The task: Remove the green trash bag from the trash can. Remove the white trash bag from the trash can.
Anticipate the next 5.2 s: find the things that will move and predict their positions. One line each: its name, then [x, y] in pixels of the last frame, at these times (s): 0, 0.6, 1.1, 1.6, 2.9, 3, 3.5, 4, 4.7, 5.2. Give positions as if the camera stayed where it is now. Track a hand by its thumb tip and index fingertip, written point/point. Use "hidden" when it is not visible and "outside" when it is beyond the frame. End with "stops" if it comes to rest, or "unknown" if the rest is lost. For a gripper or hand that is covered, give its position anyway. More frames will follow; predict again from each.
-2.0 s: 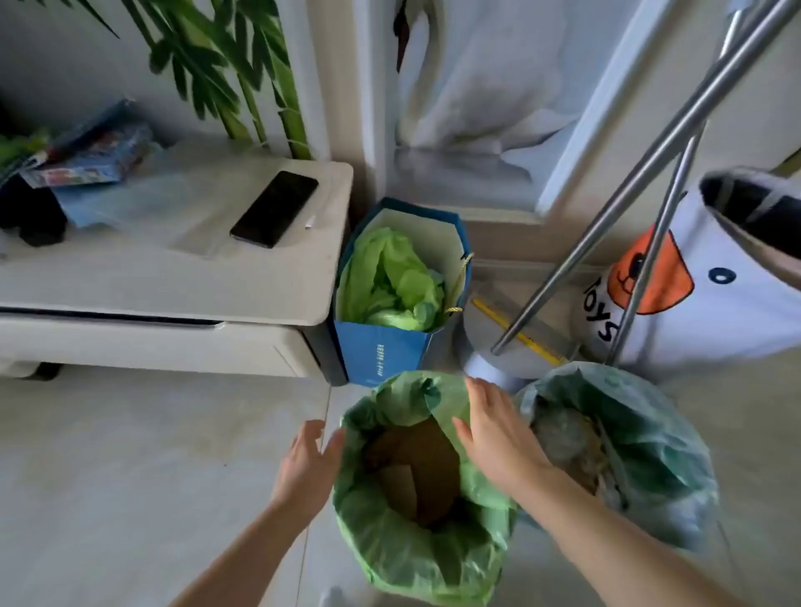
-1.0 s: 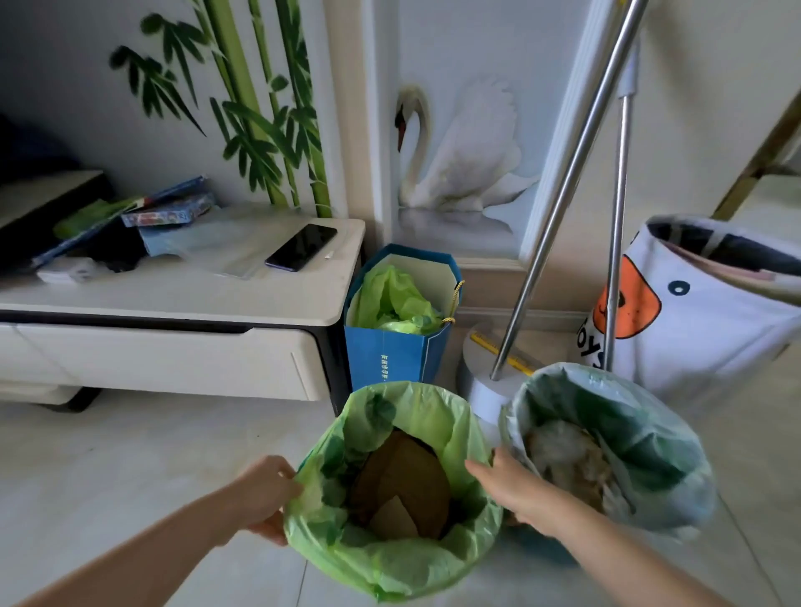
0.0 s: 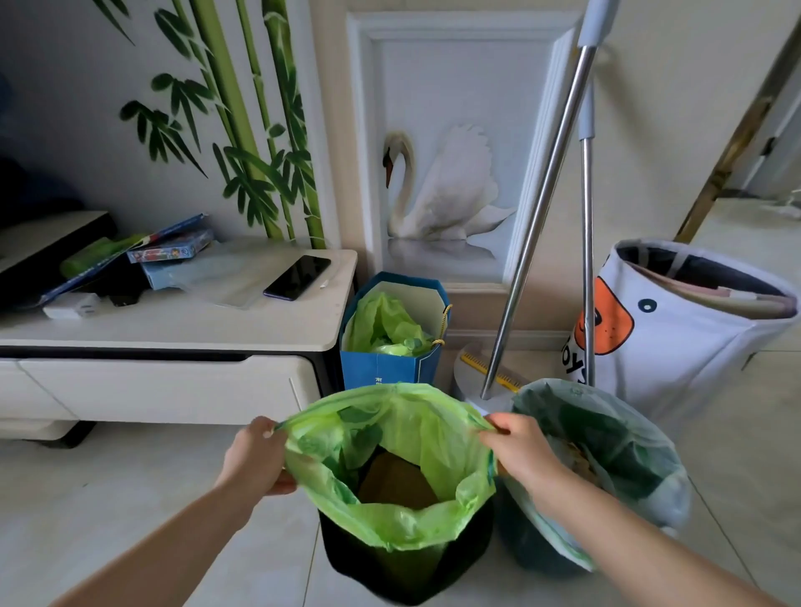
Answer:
green lime-print trash bag: [390, 473] [400, 490] [399, 490] [389, 450] outside outside outside [379, 600] outside outside
left hand: [277, 435]/[288, 432] [289, 491]/[277, 450] [303, 446]/[303, 456] [267, 356]/[273, 368] outside outside [209, 555]/[220, 573] [174, 520]/[187, 528] [256, 604]/outside [428, 502]/[435, 514]
right hand: [477, 439]/[473, 444] [496, 474]/[515, 485] [497, 479]/[494, 476] [520, 367]/[508, 385] outside outside [546, 502]/[530, 524] [515, 458]/[499, 447] [545, 574]/[543, 551] [666, 549]/[679, 575]

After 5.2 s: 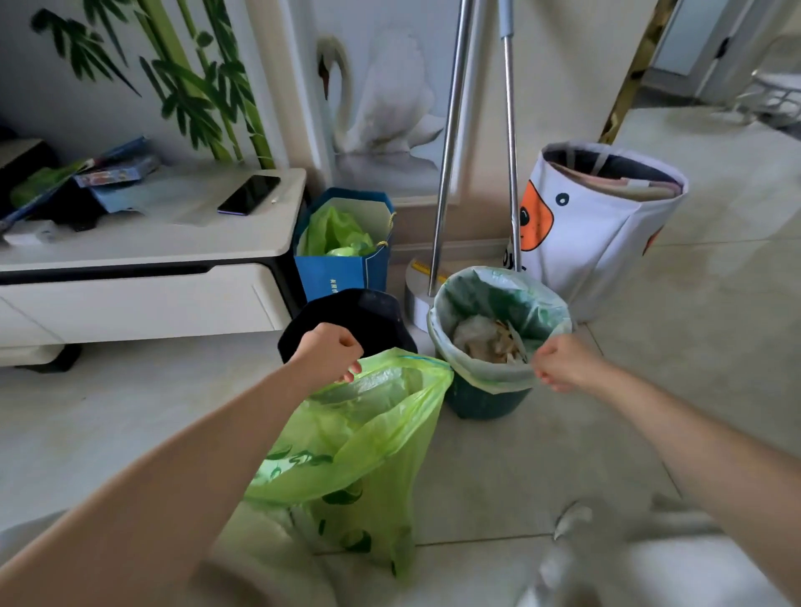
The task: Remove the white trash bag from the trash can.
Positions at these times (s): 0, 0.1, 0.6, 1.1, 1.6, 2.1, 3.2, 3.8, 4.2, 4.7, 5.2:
white drawstring trash bag: [498, 329] [498, 329] [498, 330] [492, 335] [496, 327] [502, 311] [571, 218] [612, 387] [519, 462] [498, 462] [500, 469]
left hand: [354, 349]/[361, 357] [374, 341]/[380, 350] [436, 296]/[429, 294] [438, 294]/[436, 300] [447, 276]/[438, 280] [394, 280]/[396, 281] [409, 100]/[406, 100] [410, 233]/[412, 237] [376, 391]/[379, 403] [350, 405]/[352, 410] [374, 407]/[372, 402]
right hand: [532, 362]/[538, 375] [528, 367]/[539, 373] [569, 329]/[564, 353] [558, 336]/[553, 344] [568, 299]/[563, 299] [626, 303]/[617, 289] outside outside [725, 436]/[729, 440] [686, 440]/[688, 445] [677, 440]/[672, 445]

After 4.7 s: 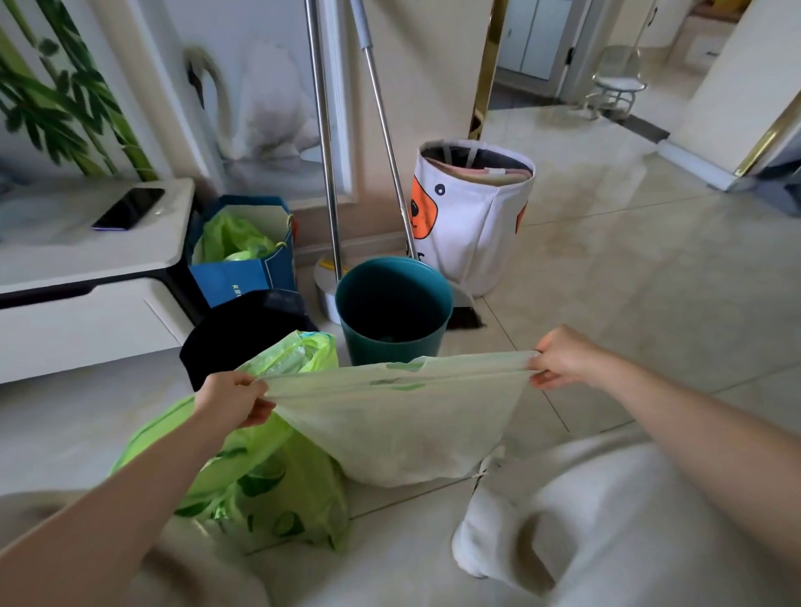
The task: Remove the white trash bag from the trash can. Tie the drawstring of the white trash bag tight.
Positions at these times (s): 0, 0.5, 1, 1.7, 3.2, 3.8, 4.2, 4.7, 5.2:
white drawstring trash bag: [400, 415] [403, 420] [413, 427] [404, 420] [431, 419] [455, 420] [466, 410] [445, 415] [427, 415]
left hand: [261, 387]/[263, 392] [283, 386]/[282, 382] [407, 426]/[413, 406] [437, 415]/[438, 415] [421, 288]/[421, 288] [470, 389]/[428, 324] [444, 348]/[437, 363] [417, 362]/[409, 373] [392, 363]/[389, 350]
right hand: [533, 367]/[532, 369] [526, 368]/[526, 373] [451, 376]/[448, 352] [431, 374]/[433, 381] [424, 307]/[421, 296] [432, 290]/[429, 292] [444, 256]/[436, 256] [442, 253]/[437, 250] [416, 256]/[408, 252]

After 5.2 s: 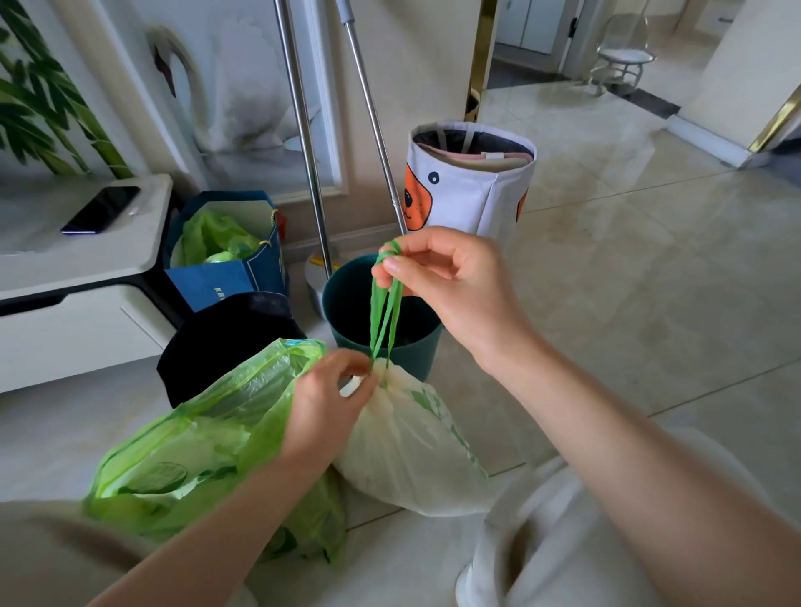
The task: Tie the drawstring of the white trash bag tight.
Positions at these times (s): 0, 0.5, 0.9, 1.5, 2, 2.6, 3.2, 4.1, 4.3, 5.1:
white drawstring trash bag: [413, 444] [412, 449] [400, 443] [407, 459] [406, 463] [401, 461] [399, 459] [397, 473] [397, 477] [379, 494]
left hand: [377, 379]/[373, 365] [401, 387]/[405, 378] [364, 363]/[378, 375] [412, 394]/[415, 393] [405, 382]/[402, 411] [365, 366]/[383, 388] [364, 371]/[378, 378] [357, 418]/[352, 414] [342, 413]/[338, 408] [346, 405]/[337, 410]
right hand: [394, 265]/[384, 261] [385, 270]/[377, 262] [445, 241]/[438, 244] [374, 274]/[368, 283] [365, 298]/[365, 284] [410, 336]/[391, 292] [400, 384]/[422, 407] [360, 408]/[352, 406] [353, 407]/[355, 410] [356, 380]/[368, 397]

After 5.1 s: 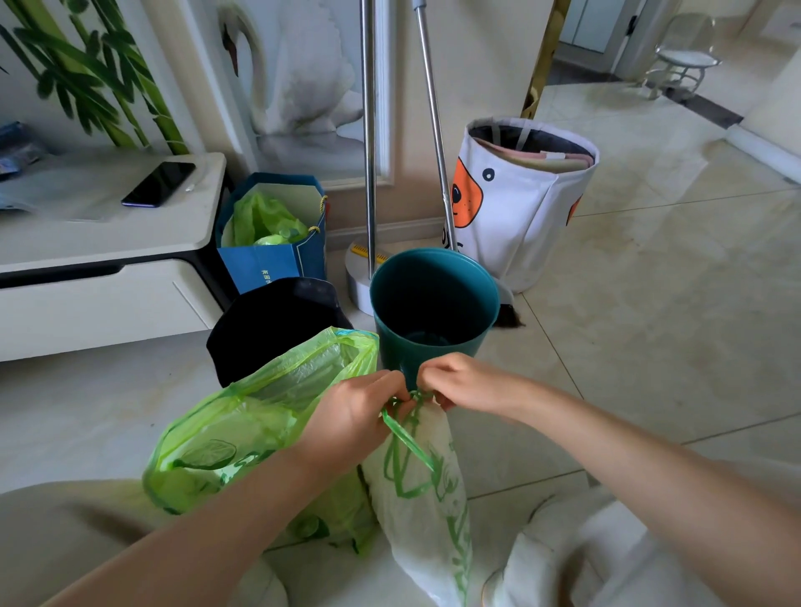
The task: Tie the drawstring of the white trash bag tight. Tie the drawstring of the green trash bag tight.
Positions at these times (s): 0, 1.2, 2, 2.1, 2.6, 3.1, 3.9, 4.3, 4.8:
green lime-print trash bag: [263, 432] [263, 432] [274, 443] [269, 442] [270, 449] [261, 462] [200, 513] [230, 497] [254, 482]
left hand: [406, 403]/[398, 407] [398, 435]/[391, 445] [187, 443]/[184, 431] [173, 449]/[145, 432] [201, 522]/[171, 534] [185, 462]/[175, 452] [166, 349]/[182, 319] [209, 346]/[217, 285] [244, 401]/[243, 345]
right hand: [420, 378]/[430, 397] [512, 330]/[524, 343] [378, 334]/[384, 325] [367, 332]/[377, 320] [345, 344]/[349, 347] [339, 340]/[346, 356] [249, 306]/[243, 313] [239, 332]/[236, 321] [247, 337]/[248, 319]

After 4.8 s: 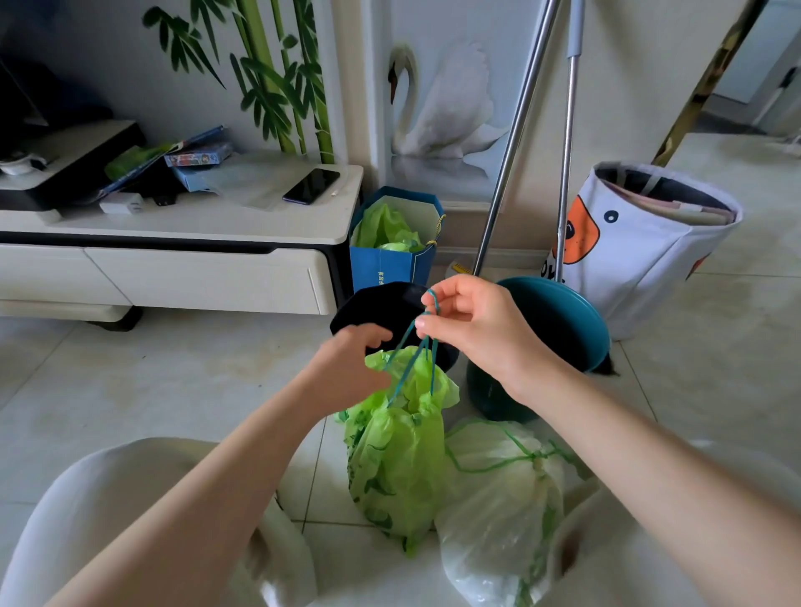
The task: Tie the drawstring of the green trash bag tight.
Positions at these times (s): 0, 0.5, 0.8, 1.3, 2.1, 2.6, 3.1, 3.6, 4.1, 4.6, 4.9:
green lime-print trash bag: [398, 444] [417, 458] [415, 458] [415, 459] [417, 465] [413, 471] [410, 474] [400, 475] [396, 481] stops
left hand: [386, 377]/[388, 331] [454, 382]/[439, 379] [422, 380]/[401, 400] [440, 398]/[419, 355] [407, 378]/[406, 382] [416, 391]/[426, 387] [444, 404]/[439, 429] [402, 381]/[415, 394] [403, 417]/[406, 422] [379, 406]/[379, 398] [381, 396]/[375, 398]
right hand: [419, 322]/[424, 308] [419, 318]/[405, 317] [467, 271]/[458, 268] [447, 287]/[438, 284] [486, 282]/[481, 286] [469, 303]/[464, 303] [440, 296]/[436, 281] [433, 392]/[448, 414] [410, 423]/[388, 414] [399, 409]/[389, 413] [389, 395]/[389, 404]

